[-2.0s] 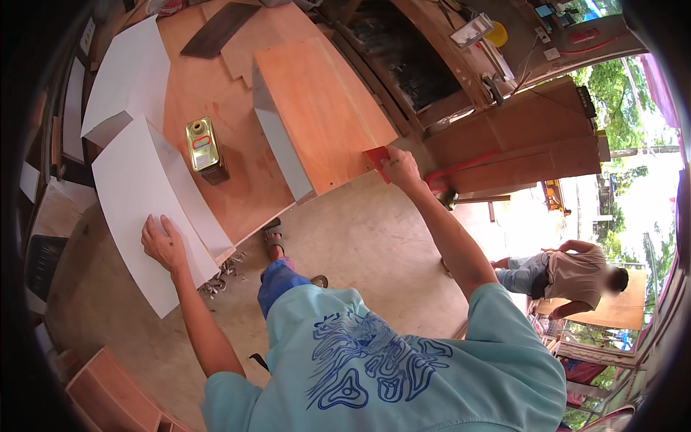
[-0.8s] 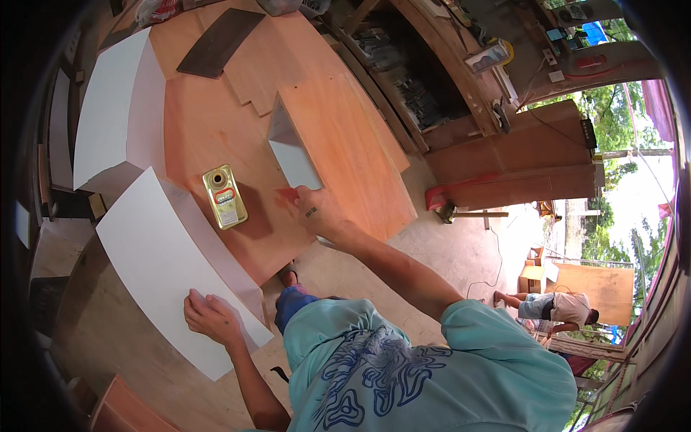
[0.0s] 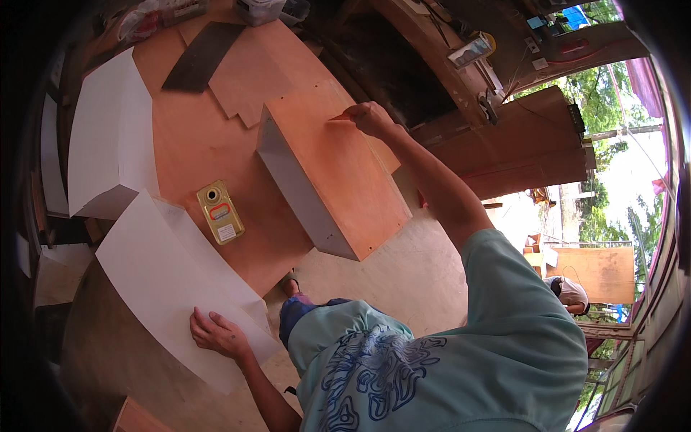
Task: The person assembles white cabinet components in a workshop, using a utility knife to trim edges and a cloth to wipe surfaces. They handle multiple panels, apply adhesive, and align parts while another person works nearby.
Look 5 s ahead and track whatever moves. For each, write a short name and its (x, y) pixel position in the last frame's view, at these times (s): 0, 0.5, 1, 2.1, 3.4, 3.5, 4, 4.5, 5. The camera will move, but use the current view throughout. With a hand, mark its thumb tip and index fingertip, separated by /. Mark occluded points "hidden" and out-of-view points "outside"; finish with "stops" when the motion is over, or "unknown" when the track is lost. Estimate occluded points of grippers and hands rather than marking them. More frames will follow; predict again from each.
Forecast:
red plastic spreader: (339, 119) (415, 257) (326, 221) (265, 196) (446, 224) (392, 187) (192, 104) (193, 112) (193, 112)
left hand: (208, 314)/(194, 308) (206, 314)/(193, 308) (208, 316)/(194, 311) (213, 305)/(196, 302) (175, 184)/(156, 182) (165, 223)/(145, 225) (182, 232)/(153, 232) (170, 229)/(145, 230) (182, 246)/(152, 238)
right hand: (356, 116)/(344, 115) (425, 263)/(420, 257) (339, 222)/(338, 221) (275, 205)/(270, 189) (455, 226)/(454, 215) (404, 189)/(400, 174) (205, 113)/(199, 104) (228, 234)/(225, 228) (328, 316)/(315, 304)

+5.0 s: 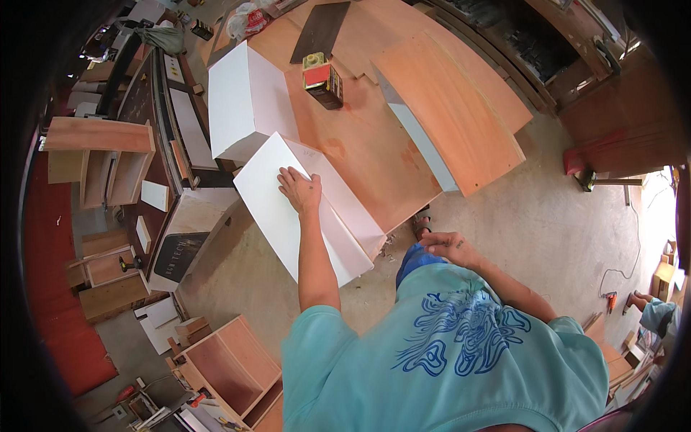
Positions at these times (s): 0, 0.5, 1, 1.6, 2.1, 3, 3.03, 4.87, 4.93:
plywood-sided drawer box: (445, 113) (445, 113) (445, 113) (445, 113) (445, 113) (445, 113) (445, 113) (448, 101) (449, 91)
left hand: (313, 176)/(287, 169) (390, 266)/(361, 254) (287, 258)/(300, 253) (324, 260)/(329, 257) (439, 361)/(440, 338) (435, 234)/(415, 217) (436, 231)/(416, 214) (496, 169)/(486, 169) (497, 157)/(487, 161)
right hand: (431, 253)/(424, 239) (491, 268)/(485, 255) (532, 280)/(527, 273) (497, 285)/(494, 277) (406, 326)/(382, 314) (531, 257)/(510, 254) (533, 253)/(513, 250) (513, 112)/(496, 126) (511, 101)/(495, 116)

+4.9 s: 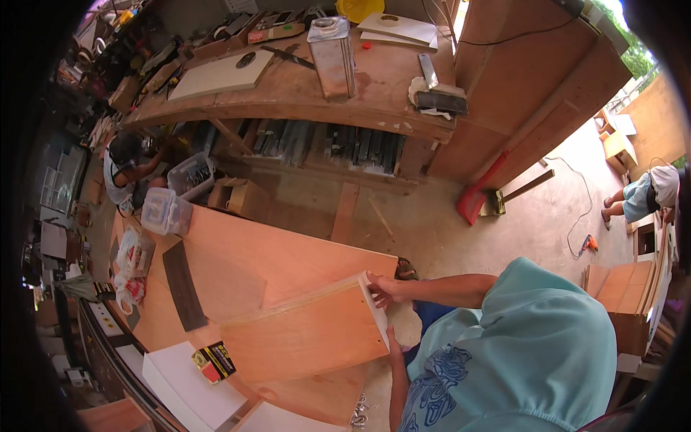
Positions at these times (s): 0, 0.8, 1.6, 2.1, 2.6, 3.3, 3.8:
plywood-sided drawer box: (304, 329) (292, 290) stops
metal try square: (428, 71) (428, 71) (407, 232) (368, 384) (412, 414) (419, 422) (469, 397)
left hand: (388, 328)/(384, 328) (376, 301)/(361, 304) (413, 367)/(405, 371) (397, 417)/(397, 402) (350, 421)/(350, 415) (409, 409)/(411, 392) (412, 390)/(416, 391)
right hand: (366, 273)/(363, 289) (449, 88)/(446, 86) (428, 67)/(419, 49) (438, 387)/(418, 404) (471, 409)/(456, 422) (454, 394)/(436, 402) (443, 128)/(436, 103)

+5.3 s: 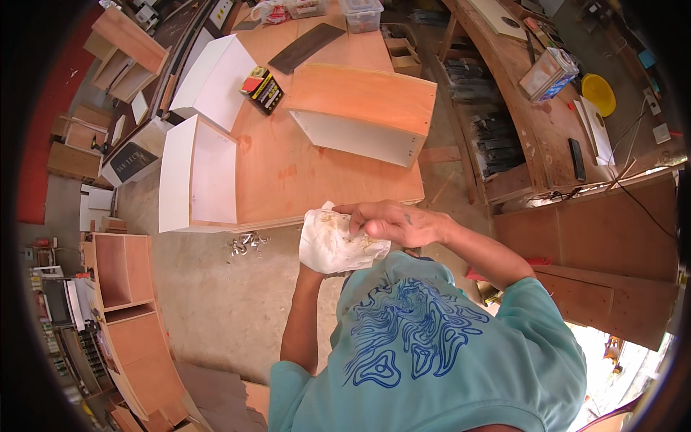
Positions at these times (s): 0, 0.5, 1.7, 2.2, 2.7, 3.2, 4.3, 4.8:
metal try square: hidden hidden (352, 205) (389, 193) (497, 170) (488, 224) (486, 239) (496, 278)
stained white cloth: (337, 240) (339, 262) (474, 201) (564, 147) stops
left hand: (360, 241)/(348, 217) (320, 256)/(312, 254) (332, 199)/(328, 197) (368, 191)/(362, 188) (496, 204)/(490, 181) (450, 271)/(434, 260) (455, 289)/(454, 279) (488, 323)/(483, 312)
right hand: (364, 255)/(347, 225) (365, 249)/(353, 235) (504, 201)/(488, 189) (518, 168)/(501, 166) (505, 165)/(474, 170) (506, 247)/(500, 244) (505, 266)/(494, 254) (504, 299)/(495, 290)

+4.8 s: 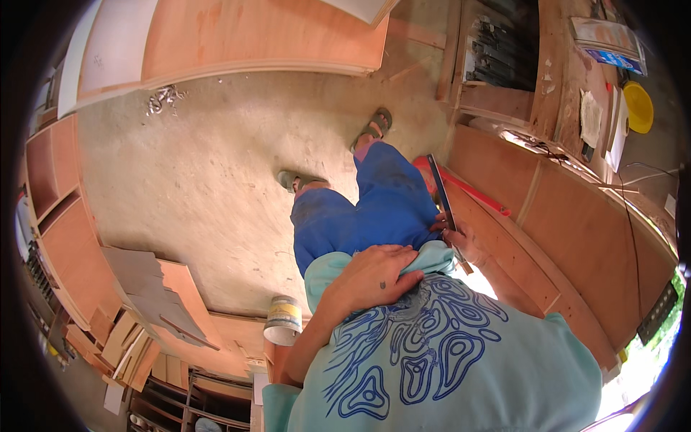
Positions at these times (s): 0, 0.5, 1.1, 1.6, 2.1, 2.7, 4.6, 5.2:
metal try square: (444, 205) (414, 240) (345, 180) hidden hidden hidden hidden (63, 113)
left hand: (417, 275)/(416, 254) (341, 328)/(345, 309) (251, 273)/(259, 271) (282, 273)/(278, 272) (290, 233)/(295, 233) (169, 267)/(168, 264) (65, 208)/(66, 204) (34, 200)/(34, 199)
right hand: (445, 236)/(437, 218) (404, 274)/(402, 252) (352, 215)/(346, 194) (299, 94)/(308, 93) (188, 95)/(197, 90) (136, 160)/(138, 156) (91, 137)/(95, 136) (61, 118)/(66, 117)

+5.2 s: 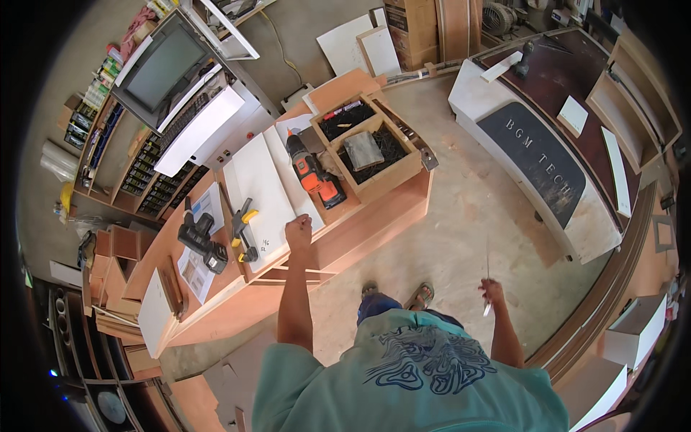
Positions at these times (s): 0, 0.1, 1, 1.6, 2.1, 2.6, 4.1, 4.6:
metal try square: (488, 281) (489, 301) (447, 321) (423, 367) (436, 345) (455, 325) (448, 332) (439, 328)
crumpled beige rag: hidden hidden (330, 164) (335, 170) (284, 146) (280, 190) (294, 204) (294, 204)
crumpled off-white rag: hidden hidden (294, 152) (294, 152) (294, 152) (294, 152) (300, 158) (263, 151)
left hand: (308, 219)/(308, 216) (306, 203)/(305, 199) (347, 217)/(342, 206) (336, 177)/(333, 171) (272, 142)/(272, 141) (267, 184)/(270, 166) (298, 150)/(298, 148) (246, 143)/(256, 141)
right hand: (482, 279)/(480, 285) (483, 297)/(482, 304) (443, 322)/(442, 326) (419, 364)/(418, 368) (426, 345)/(423, 349) (447, 329)/(446, 332) (439, 341)/(436, 345) (427, 336)/(426, 340)

